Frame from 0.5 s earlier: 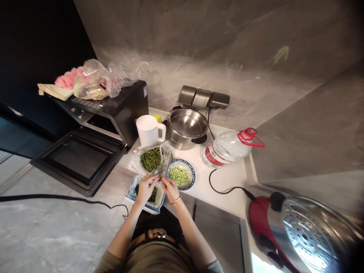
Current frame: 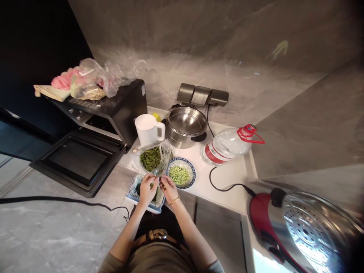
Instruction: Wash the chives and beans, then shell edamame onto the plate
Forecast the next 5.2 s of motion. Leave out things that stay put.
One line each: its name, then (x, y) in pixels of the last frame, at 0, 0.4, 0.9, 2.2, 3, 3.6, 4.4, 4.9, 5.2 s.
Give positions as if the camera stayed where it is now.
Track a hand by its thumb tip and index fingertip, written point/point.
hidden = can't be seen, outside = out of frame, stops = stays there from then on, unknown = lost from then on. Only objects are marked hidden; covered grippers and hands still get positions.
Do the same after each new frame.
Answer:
left hand: (157, 178)/(158, 178) (158, 176)/(159, 179) (157, 176)/(156, 179) (155, 182)/(158, 181) (148, 163)/(151, 160) (150, 158)/(150, 157) (153, 161)/(152, 160) (151, 158)/(154, 154) (151, 159)/(152, 154)
right hand: (162, 178)/(162, 178) (161, 178)/(162, 178) (160, 176)/(160, 178) (160, 177)/(157, 177) (175, 172)/(175, 170) unknown

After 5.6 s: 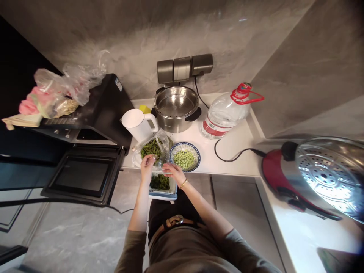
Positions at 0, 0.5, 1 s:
green edamame pod: (154, 159) (163, 168) (167, 173)
left hand: (154, 158)/(153, 156) (162, 170)/(161, 169) (168, 174)/(167, 175)

